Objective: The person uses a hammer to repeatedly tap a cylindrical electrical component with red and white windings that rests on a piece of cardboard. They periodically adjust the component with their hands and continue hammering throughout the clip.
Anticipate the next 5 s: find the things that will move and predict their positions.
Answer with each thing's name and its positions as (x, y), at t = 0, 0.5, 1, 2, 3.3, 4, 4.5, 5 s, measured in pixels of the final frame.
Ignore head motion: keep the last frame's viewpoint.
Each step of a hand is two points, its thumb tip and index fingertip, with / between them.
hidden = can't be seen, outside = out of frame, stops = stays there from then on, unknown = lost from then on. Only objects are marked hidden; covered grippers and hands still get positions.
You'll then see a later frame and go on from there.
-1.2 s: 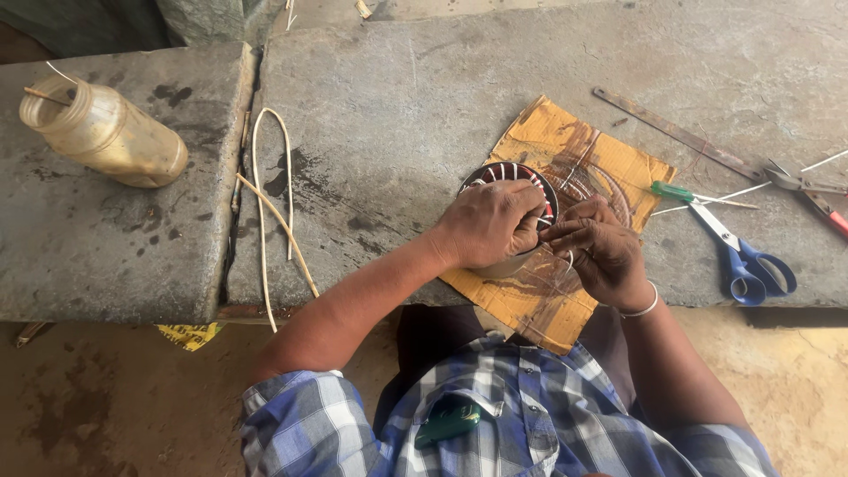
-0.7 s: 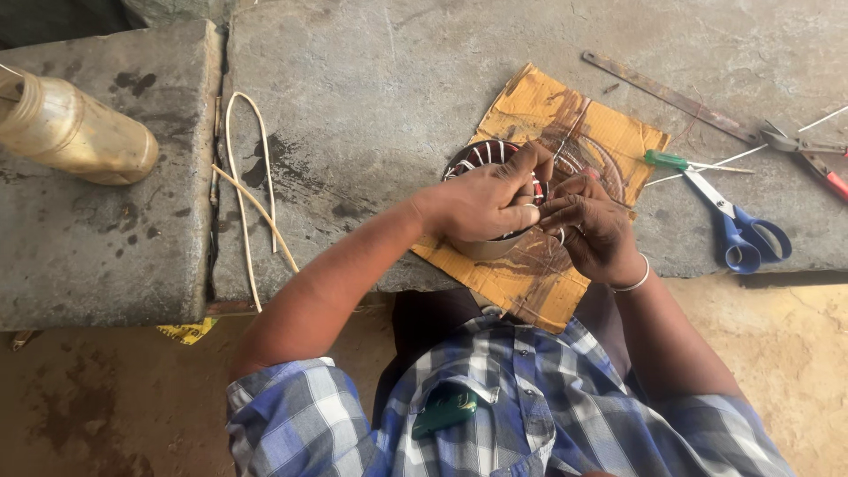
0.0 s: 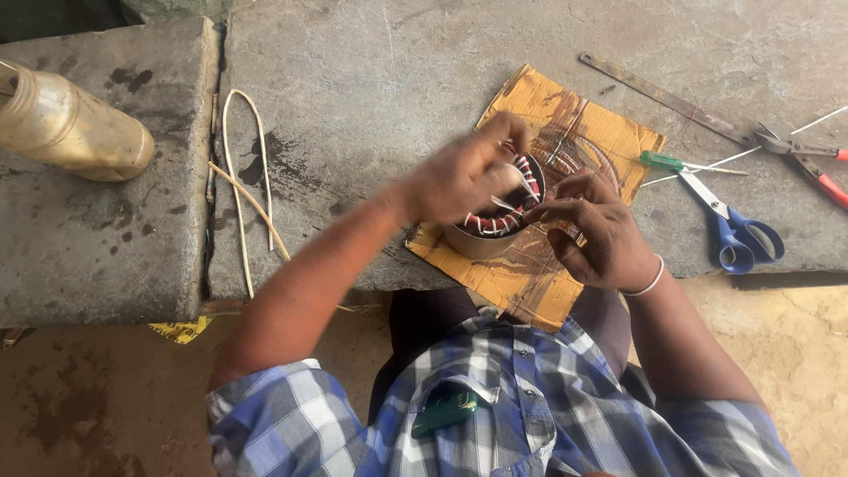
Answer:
cylindrical stator with red and white windings: (493, 204) (482, 233) (491, 187) (482, 191) (489, 188) (489, 188) (488, 189) (486, 197)
green-handled screwdriver: (684, 164) (684, 164) (684, 164) (653, 188) (677, 191) (599, 185) (542, 173) (675, 169)
white binding string: (509, 203) (517, 216) (526, 231) (491, 215) (491, 225) (485, 212) (486, 211) (518, 181)
left hand: (511, 165)/(513, 144) (581, 172)/(610, 120) (512, 214)/(518, 206) (490, 262)/(481, 256) (465, 225)/(472, 218) (434, 200)/(450, 201) (436, 197)/(448, 196) (539, 140)/(534, 141)
right hand: (552, 232)/(539, 216) (605, 160)/(602, 158) (698, 195)/(716, 167) (617, 196)/(647, 159) (629, 207)/(734, 146) (553, 195)/(621, 132) (522, 202)/(551, 143) (647, 191)/(678, 148)

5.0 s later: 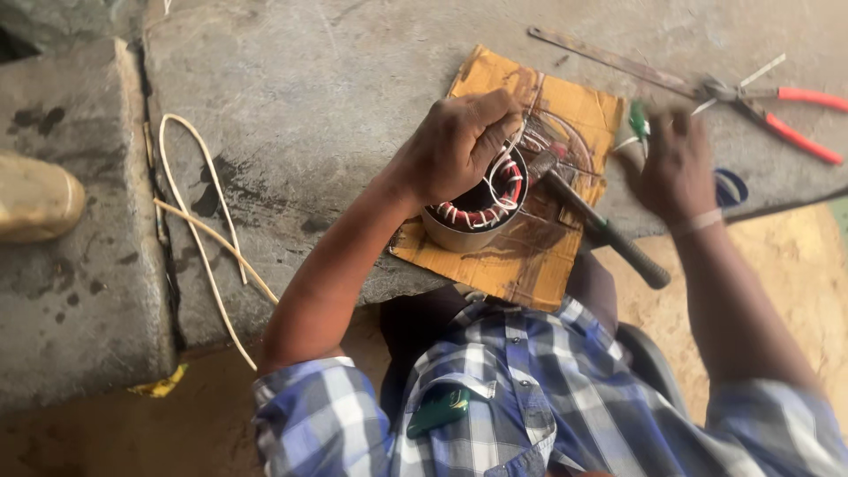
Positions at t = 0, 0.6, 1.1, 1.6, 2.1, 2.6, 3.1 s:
cylindrical stator with red and white windings: (474, 201) (474, 201) (474, 201) (474, 201) (484, 182) (501, 193) (518, 201)
red-tipped hammer with black handle: (590, 215) (604, 173) (589, 199) (557, 196) (511, 141) (472, 133) (449, 163)
green-handled screwdriver: (641, 130) (667, 129) stops
white binding string: (501, 167) (480, 166) (480, 160) (478, 154) (561, 162) hidden hidden
left hand: (517, 121)/(510, 123) (460, 125)/(465, 125) (450, 119)/(456, 118) (452, 110)/(457, 115) (602, 187)/(599, 179) (611, 191)/(609, 182) (629, 205)/(631, 188)
right hand: (617, 155)/(643, 109) (623, 216)/(609, 183) (616, 238)/(597, 209) (605, 237)/(587, 208) (633, 179)/(583, 140) (646, 168)/(570, 150) (626, 188)/(542, 176)

